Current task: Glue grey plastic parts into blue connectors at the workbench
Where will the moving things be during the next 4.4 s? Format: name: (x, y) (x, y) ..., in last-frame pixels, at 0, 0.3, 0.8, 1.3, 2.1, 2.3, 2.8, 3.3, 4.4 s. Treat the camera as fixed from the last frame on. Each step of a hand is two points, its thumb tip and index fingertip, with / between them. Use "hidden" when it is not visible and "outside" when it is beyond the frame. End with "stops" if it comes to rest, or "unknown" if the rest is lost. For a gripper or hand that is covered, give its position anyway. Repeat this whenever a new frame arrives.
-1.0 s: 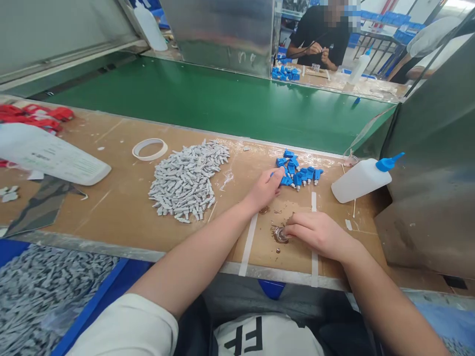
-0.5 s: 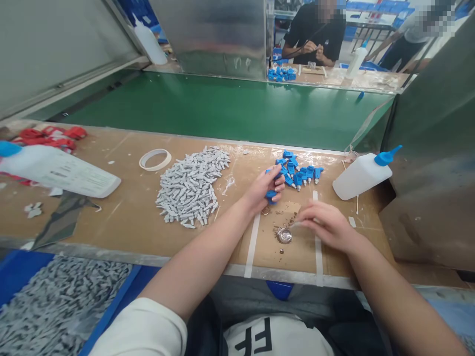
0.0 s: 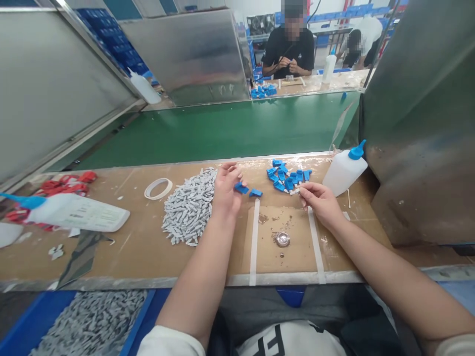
small grey plastic part: (296, 191) (296, 187) (290, 221) (283, 234) (296, 199) (293, 198) (286, 206) (284, 211) (285, 202)
blue plastic connector: (240, 188) (259, 189) (273, 190) (277, 193) (285, 201) (283, 198) (278, 207) (279, 211) (276, 200)
left hand: (248, 173)/(241, 166) (262, 182)/(258, 170) (281, 187)/(284, 186) (288, 196)/(288, 189) (295, 206)/(293, 198) (289, 196)/(291, 191) (274, 180)/(284, 186) (274, 183)/(279, 201) (256, 196)/(257, 192)
right hand: (300, 189)/(297, 191) (301, 189)/(297, 187) (294, 216)/(292, 218) (289, 236)/(288, 236) (299, 198)/(296, 200) (295, 197)/(298, 202) (286, 206)/(296, 215) (283, 210)/(293, 219) (284, 199)/(293, 208)

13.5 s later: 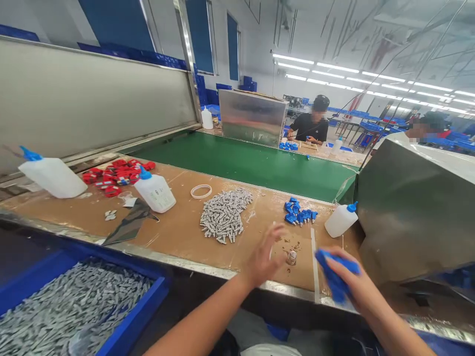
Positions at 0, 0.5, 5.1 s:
handful of blue connectors: (335, 274) (269, 211) (270, 213)
left hand: (285, 253)/(287, 234) (271, 209)/(269, 200) (273, 228)/(267, 219)
right hand: (319, 248)/(315, 249) (270, 219)/(265, 202) unknown

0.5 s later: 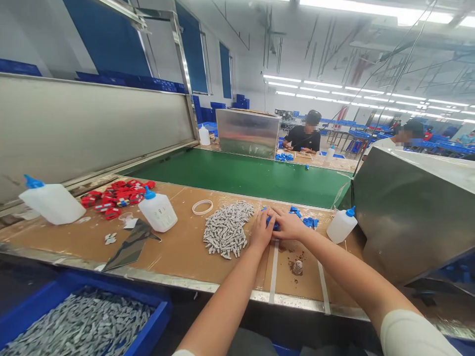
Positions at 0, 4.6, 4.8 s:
left hand: (273, 219)/(270, 210) (277, 239)/(270, 230) (272, 244)/(266, 232)

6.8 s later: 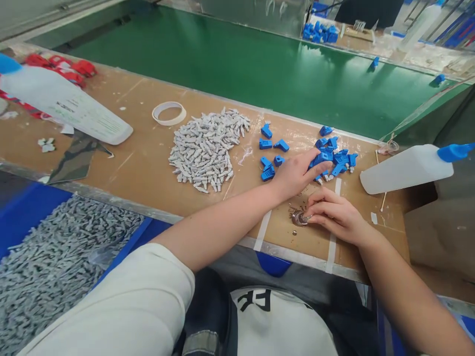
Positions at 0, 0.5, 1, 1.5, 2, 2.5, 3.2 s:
small grey plastic part: (304, 218) (304, 219) (350, 173) (342, 177) (336, 176) (334, 174) (326, 182)
blue plastic connector: (321, 160) (321, 161) (323, 171) (322, 176) (321, 177) (320, 173) (318, 180)
left hand: (332, 163)/(321, 167) (331, 166)/(328, 159) (329, 177)/(332, 167) (331, 184)/(329, 175) (331, 185)/(326, 179) (335, 180)/(320, 182) (319, 163)/(309, 179)
right hand: (309, 219)/(303, 219) (316, 222)/(310, 220) (360, 173)/(355, 173) (343, 179)/(339, 180) (337, 178)/(333, 178) (336, 174)/(332, 178) (328, 179)/(324, 198)

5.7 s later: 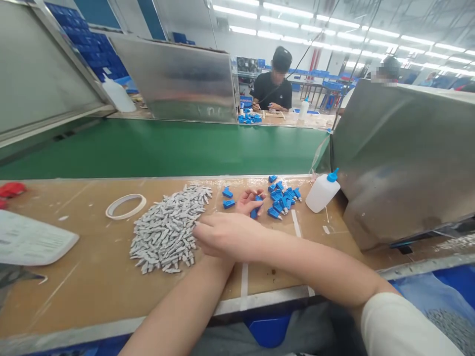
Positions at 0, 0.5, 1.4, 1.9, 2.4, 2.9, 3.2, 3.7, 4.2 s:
small grey plastic part: hidden (279, 233) (275, 249) (284, 223) (290, 205) (290, 205) (290, 208) (286, 213) hidden
blue plastic connector: (258, 199) (257, 197) (261, 201) (267, 202) (267, 202) (275, 210) (276, 211) (275, 214) (278, 216)
blue plastic connector: (254, 213) (256, 214) (261, 214) (263, 217) (263, 214) (263, 212) (265, 213) hidden hidden
left hand: (264, 202)/(253, 194) (265, 198)/(257, 191) (259, 189)/(268, 193) (265, 192)/(271, 198) (274, 199)/(270, 205) (279, 214)/(274, 207) (279, 215)/(276, 208) (275, 220)/(270, 216) (276, 221)/(272, 218)

